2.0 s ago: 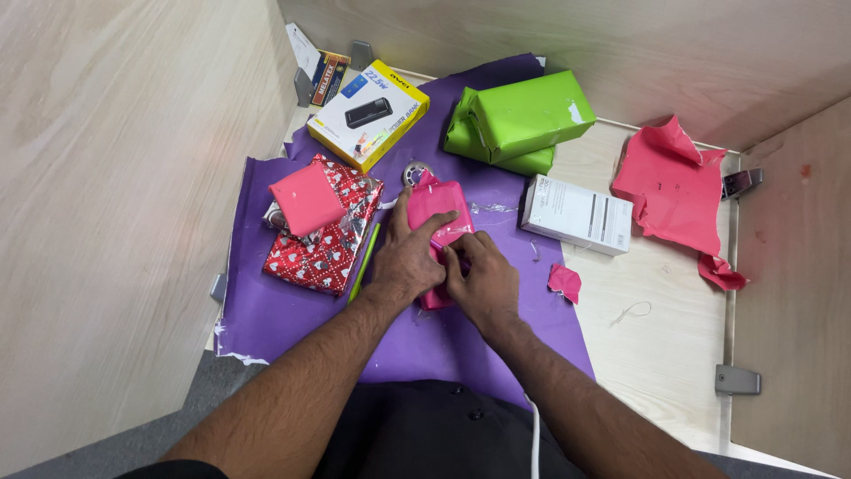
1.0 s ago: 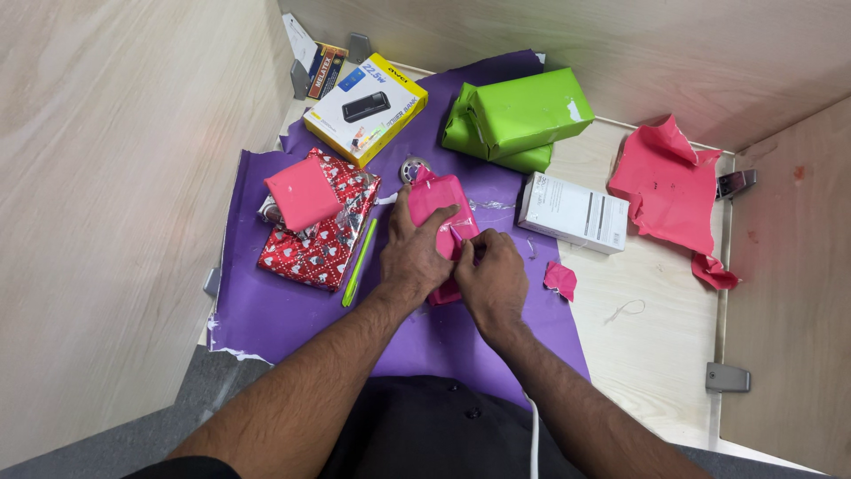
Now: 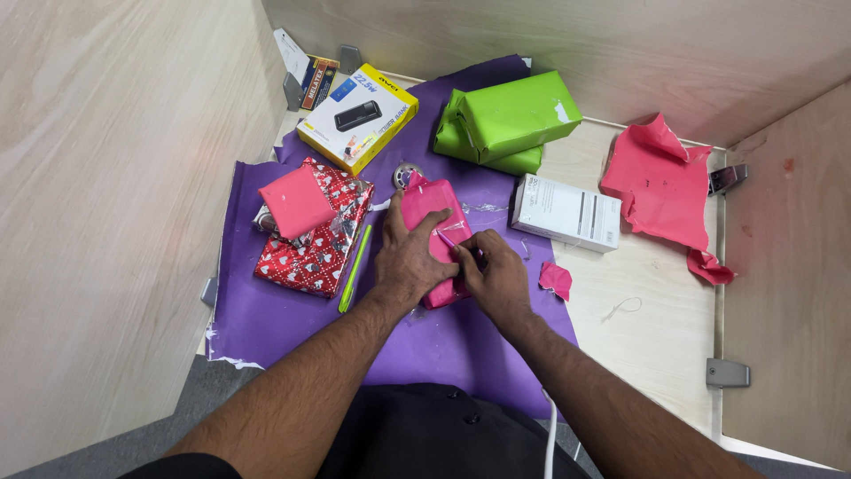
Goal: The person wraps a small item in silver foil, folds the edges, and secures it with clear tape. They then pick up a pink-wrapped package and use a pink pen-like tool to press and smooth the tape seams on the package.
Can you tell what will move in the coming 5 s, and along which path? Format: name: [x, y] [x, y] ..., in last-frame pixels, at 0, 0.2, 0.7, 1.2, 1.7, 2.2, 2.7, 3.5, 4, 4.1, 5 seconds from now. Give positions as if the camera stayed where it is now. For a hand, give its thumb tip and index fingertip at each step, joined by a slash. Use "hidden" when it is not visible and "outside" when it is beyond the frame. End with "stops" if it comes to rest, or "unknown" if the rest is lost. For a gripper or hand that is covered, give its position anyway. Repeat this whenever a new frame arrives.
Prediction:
pink-wrapped package: [436, 239] [436, 239] [438, 239] [443, 242] [440, 243] [444, 246] [444, 242] [442, 243] [441, 243] [437, 244] [450, 190]
pink pen-like tool: [449, 243] [448, 243] [446, 245] [476, 228] [469, 211] [537, 229] [541, 231] [519, 243] [518, 253] [510, 244] [526, 192]
left hand: [459, 274]/[446, 211] [459, 273]/[445, 211] [459, 274]/[448, 212] [453, 271]/[447, 212] [453, 281]/[447, 213] [470, 285]/[446, 213] [471, 283]/[445, 212] [469, 281]/[443, 212] [466, 280]/[424, 194] [467, 277]/[402, 193] [435, 216]/[419, 162]
right hand: [458, 250]/[465, 252] [456, 250]/[463, 252] [456, 251]/[463, 253] [449, 250]/[475, 236] [466, 216]/[472, 216] [526, 224]/[518, 230] [524, 229]/[519, 243] [506, 245]/[509, 242] [504, 259]/[517, 238] [495, 241]/[494, 253] [490, 192]/[498, 175]

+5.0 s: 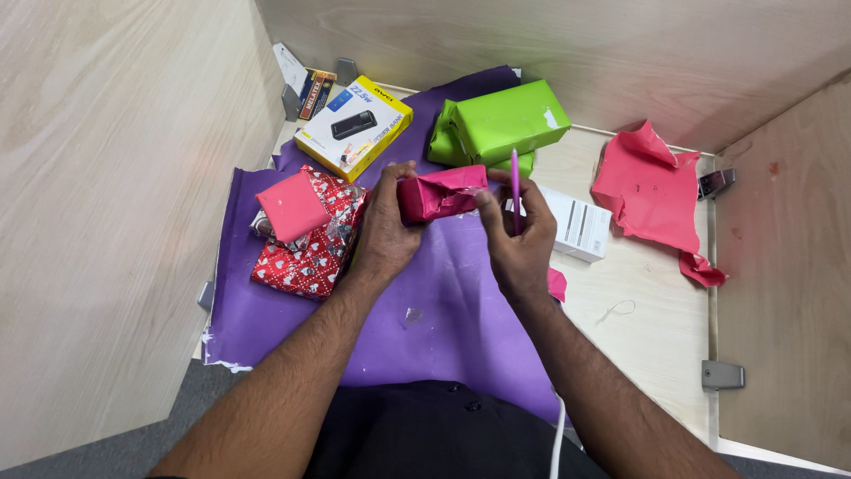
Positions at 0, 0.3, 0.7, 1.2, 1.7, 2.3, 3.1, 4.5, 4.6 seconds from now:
pink-wrapped package: [443, 193] [438, 195] [424, 174] [410, 155] [409, 155] [399, 173] [403, 186] [421, 194] [425, 193]
pink pen-like tool: [516, 193] [490, 200] [482, 202] [445, 206] [444, 201] [441, 207] [513, 231] [462, 220] [468, 214]
left hand: [429, 219]/[412, 167] [419, 215]/[408, 165] [399, 194]/[383, 195] [423, 202]/[417, 206] [416, 207]/[415, 208] [401, 204]/[404, 208] [382, 227]/[381, 228] [412, 230]/[419, 238] [406, 222]/[414, 228]
right hand: [481, 194]/[489, 178] [463, 203]/[470, 200] [456, 207]/[456, 212] [431, 216]/[423, 214] [431, 210]/[419, 214] [428, 210]/[418, 216] [501, 231]/[505, 232] [445, 236]/[454, 207] [453, 230]/[459, 204]

